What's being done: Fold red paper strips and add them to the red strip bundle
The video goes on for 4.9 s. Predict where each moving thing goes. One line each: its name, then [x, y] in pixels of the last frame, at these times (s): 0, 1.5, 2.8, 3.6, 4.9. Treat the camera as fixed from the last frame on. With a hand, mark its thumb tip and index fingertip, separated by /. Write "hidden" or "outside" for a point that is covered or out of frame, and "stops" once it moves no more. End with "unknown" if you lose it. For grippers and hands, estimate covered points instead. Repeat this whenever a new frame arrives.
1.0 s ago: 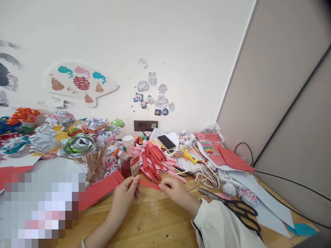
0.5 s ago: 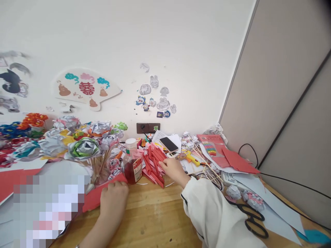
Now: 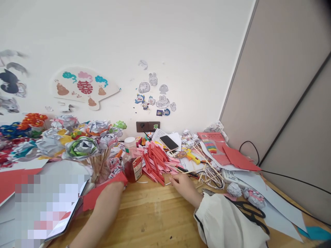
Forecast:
left hand: [114, 189]/[121, 189] [171, 228]/[173, 226] [162, 220]/[170, 202] [165, 221]/[172, 199] [169, 224]/[169, 201]
right hand: [171, 178]/[174, 187] [175, 199]/[174, 203] [176, 200]/[178, 207] [170, 202]/[169, 205] [172, 198]/[173, 203]

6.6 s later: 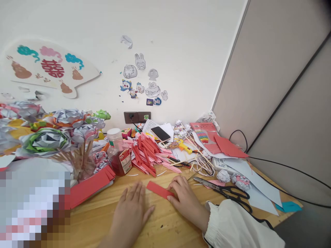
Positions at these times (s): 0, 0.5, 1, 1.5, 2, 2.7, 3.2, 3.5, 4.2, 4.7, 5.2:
red paper strip: [161, 191] [162, 190] [160, 197] [153, 199] [156, 196] [155, 192] [154, 192] [154, 192] [154, 192] [156, 191] [159, 195]
left hand: [152, 202]/[145, 186] [156, 208]/[154, 186] [156, 199]/[160, 194] [154, 206]/[153, 211] [155, 213]/[156, 216] [154, 201]/[153, 207] [156, 201]/[152, 205] [154, 201]/[153, 199] [150, 196]/[151, 195] [146, 199]/[156, 192] [155, 204]/[160, 198]
right hand: [171, 197]/[169, 192] [169, 195]/[167, 191] [163, 196]/[162, 192] [161, 204]/[158, 208] [160, 212]/[160, 210] [155, 202]/[159, 200] [157, 204]/[159, 206] [159, 216]/[159, 217] [161, 215]/[157, 215] [169, 199]/[166, 197] [161, 199]/[164, 193]

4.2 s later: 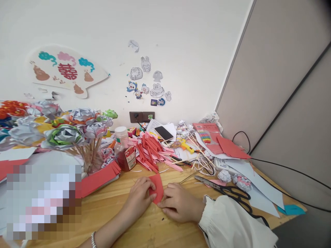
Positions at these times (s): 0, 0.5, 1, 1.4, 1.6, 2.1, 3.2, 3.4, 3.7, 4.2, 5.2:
left hand: [152, 191]/[153, 191] [148, 193]/[159, 188] [157, 199]/[162, 194] [154, 192]/[159, 190] [151, 188]/[155, 190] [157, 197]/[158, 199] [162, 199]/[157, 201] [160, 196]/[156, 200] [160, 195]/[157, 200] [159, 196]/[156, 199] [158, 195]/[156, 194]
right hand: [163, 210]/[159, 209] [171, 195]/[168, 193] [163, 195]/[166, 189] [161, 193]/[165, 194] [165, 184]/[165, 187] [163, 193]/[161, 193] [164, 201]/[165, 198] [163, 198]/[165, 196] [162, 196]/[165, 195] [162, 200]/[162, 202] [167, 206]/[162, 206]

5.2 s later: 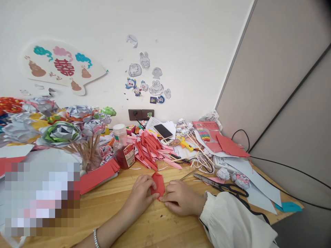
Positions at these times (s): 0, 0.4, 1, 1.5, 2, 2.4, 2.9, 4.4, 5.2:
red paper strip: [158, 186] [160, 185] [159, 182] [160, 181] [160, 180] [160, 180] [161, 180] [158, 180] [165, 188]
left hand: [157, 192]/[155, 191] [148, 184]/[157, 178] [151, 188]/[156, 186] [153, 185]/[153, 190] [153, 181]/[152, 186] [153, 181]/[152, 185] [153, 182]/[151, 185] [148, 184]/[153, 177] [150, 189]/[162, 181]
right hand: [165, 203]/[161, 203] [165, 206]/[164, 198] [167, 188]/[168, 187] [168, 185]/[169, 186] [168, 180]/[169, 184] [162, 184]/[160, 182] [173, 187]/[165, 186] [169, 187]/[166, 187] [168, 181]/[161, 177]

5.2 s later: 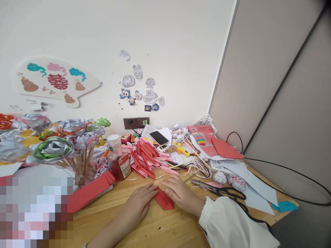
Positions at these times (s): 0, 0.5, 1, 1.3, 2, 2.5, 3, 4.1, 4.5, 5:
red paper strip: [163, 198] [160, 196] [159, 195] [158, 194] [158, 193] [159, 194] [159, 194] [155, 193] [155, 198] [155, 199]
left hand: [147, 200]/[159, 191] [150, 197]/[153, 197] [150, 197]/[151, 201] [149, 196]/[149, 201] [149, 195]/[149, 199] [149, 196]/[147, 199] [150, 196]/[153, 195] [152, 195]/[153, 194] [154, 195]/[150, 202] [153, 193]/[150, 205]
right hand: [165, 191]/[159, 186] [167, 202]/[167, 193] [168, 195]/[168, 196] [165, 197]/[168, 197] [158, 199]/[158, 199] [173, 199]/[165, 200] [172, 202]/[164, 202] [159, 195]/[159, 193] [158, 196]/[157, 197] [157, 194]/[158, 199]

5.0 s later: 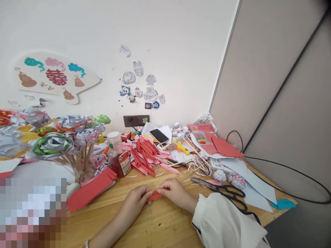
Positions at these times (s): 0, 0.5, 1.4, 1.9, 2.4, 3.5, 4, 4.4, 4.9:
red paper strip: [155, 196] [156, 197] [155, 196] [155, 196] [156, 195] [154, 191] [155, 190] [154, 190] [155, 188]
left hand: [153, 190]/[150, 202] [155, 193]/[153, 202] [154, 194]/[152, 200] [153, 196]/[151, 202] [154, 199]/[151, 204] [151, 190]/[151, 190] [153, 191]/[151, 187] [152, 193]/[149, 194] [150, 190]/[146, 192]
right hand: [157, 191]/[158, 196] [157, 194]/[157, 198] [157, 194]/[155, 197] [158, 196]/[156, 197] [158, 198]/[156, 201] [158, 191]/[154, 189] [158, 193]/[155, 186] [158, 193]/[158, 189] [159, 189]/[160, 189]

